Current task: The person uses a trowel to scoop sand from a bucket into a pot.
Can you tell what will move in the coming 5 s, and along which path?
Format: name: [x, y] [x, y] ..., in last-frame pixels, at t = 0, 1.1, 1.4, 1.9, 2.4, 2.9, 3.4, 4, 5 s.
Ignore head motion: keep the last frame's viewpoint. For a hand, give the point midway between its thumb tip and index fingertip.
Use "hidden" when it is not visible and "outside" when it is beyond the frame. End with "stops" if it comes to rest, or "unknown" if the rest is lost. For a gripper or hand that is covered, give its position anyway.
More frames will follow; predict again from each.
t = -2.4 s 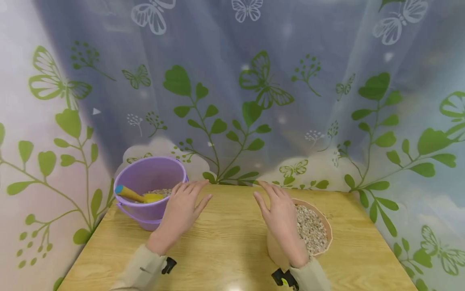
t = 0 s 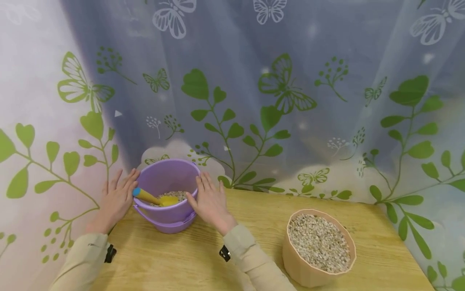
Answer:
purple plastic bucket: [168, 195] [175, 202] [178, 204] [183, 208] [187, 211] [194, 215] [196, 217] [200, 218] [223, 223]
left hand: [143, 176] [150, 182] [153, 184] [156, 187] [159, 190] [166, 194] [169, 195] [173, 196] [194, 201]
right hand: [195, 182] [204, 189] [207, 192] [211, 196] unknown

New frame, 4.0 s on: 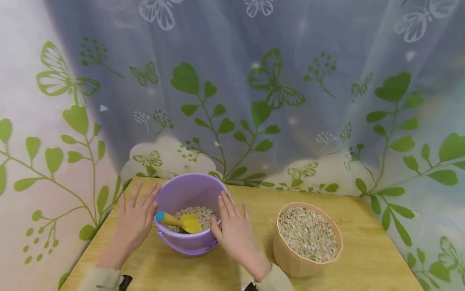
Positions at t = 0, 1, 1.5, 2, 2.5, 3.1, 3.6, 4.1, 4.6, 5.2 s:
purple plastic bucket: [190, 214] [214, 219] [224, 221] [230, 222] stops
yellow trowel with blue-tipped handle: [179, 221] [179, 221] [179, 221] [179, 221] [179, 221] [179, 221] [179, 221] [179, 221] [179, 221] [226, 236]
left hand: [163, 193] [185, 197] [195, 198] [200, 200] [200, 202] [199, 203] [199, 203] [199, 203] [203, 200] [228, 216]
right hand: [217, 204] [242, 208] [253, 211] [260, 212] [261, 212] unknown

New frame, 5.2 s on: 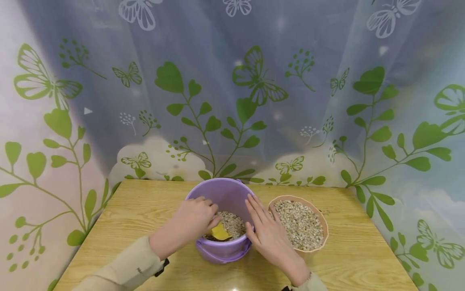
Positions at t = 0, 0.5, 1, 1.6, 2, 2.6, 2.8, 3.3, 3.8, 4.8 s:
yellow trowel with blue-tipped handle: [216, 231] [218, 231] [210, 221] [213, 204] [216, 205] [209, 203] [212, 206] [212, 209] [215, 209] [220, 219]
left hand: [217, 212] [212, 222] [202, 211] [209, 196] [210, 195] [205, 194] [203, 194] [206, 196] [209, 195] [218, 210]

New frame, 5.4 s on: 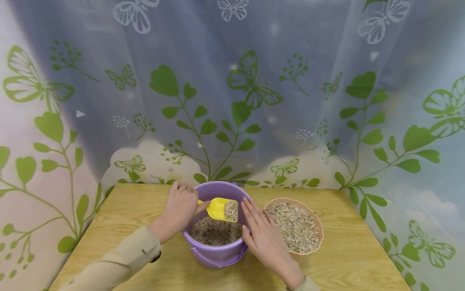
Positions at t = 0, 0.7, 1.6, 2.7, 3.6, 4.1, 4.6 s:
yellow trowel with blue-tipped handle: [210, 207] [208, 208] [204, 207] [216, 199] [248, 196] [263, 195] [283, 202]
left hand: [203, 199] [199, 202] [196, 201] [207, 194] [237, 190] [254, 187] [274, 194]
right hand: [243, 210] [242, 210] [242, 210] [308, 221] stops

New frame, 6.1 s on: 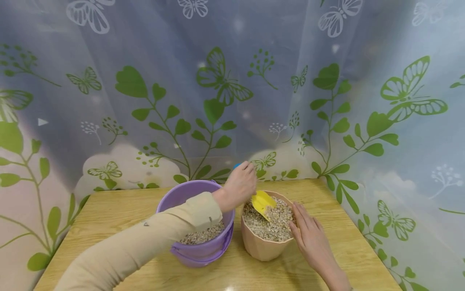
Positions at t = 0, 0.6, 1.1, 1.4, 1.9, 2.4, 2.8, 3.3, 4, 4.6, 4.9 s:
yellow trowel with blue-tipped handle: [255, 197] [251, 188] [231, 186] [212, 185] [190, 193] [185, 200] [182, 207] [180, 217] [185, 220] [194, 223] [199, 221]
left hand: [252, 183] [243, 176] [220, 178] [202, 179] [181, 186] [179, 193] [177, 195] [184, 206] [186, 206] [193, 209] [194, 206]

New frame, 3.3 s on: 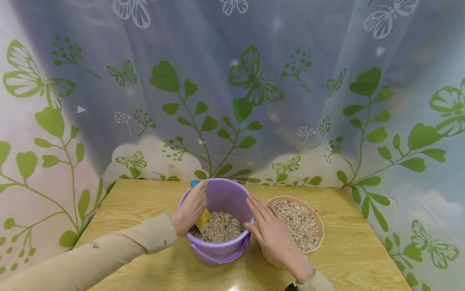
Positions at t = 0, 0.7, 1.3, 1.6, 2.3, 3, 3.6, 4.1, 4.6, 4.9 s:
yellow trowel with blue-tipped handle: [201, 213] [204, 217] [214, 221] [218, 219] [211, 204] [207, 203] [205, 204] [204, 203] [205, 201] [211, 198]
left hand: [205, 203] [206, 203] [213, 207] [214, 204] [202, 195] [197, 196] [195, 199] [194, 197] [196, 195] [202, 193]

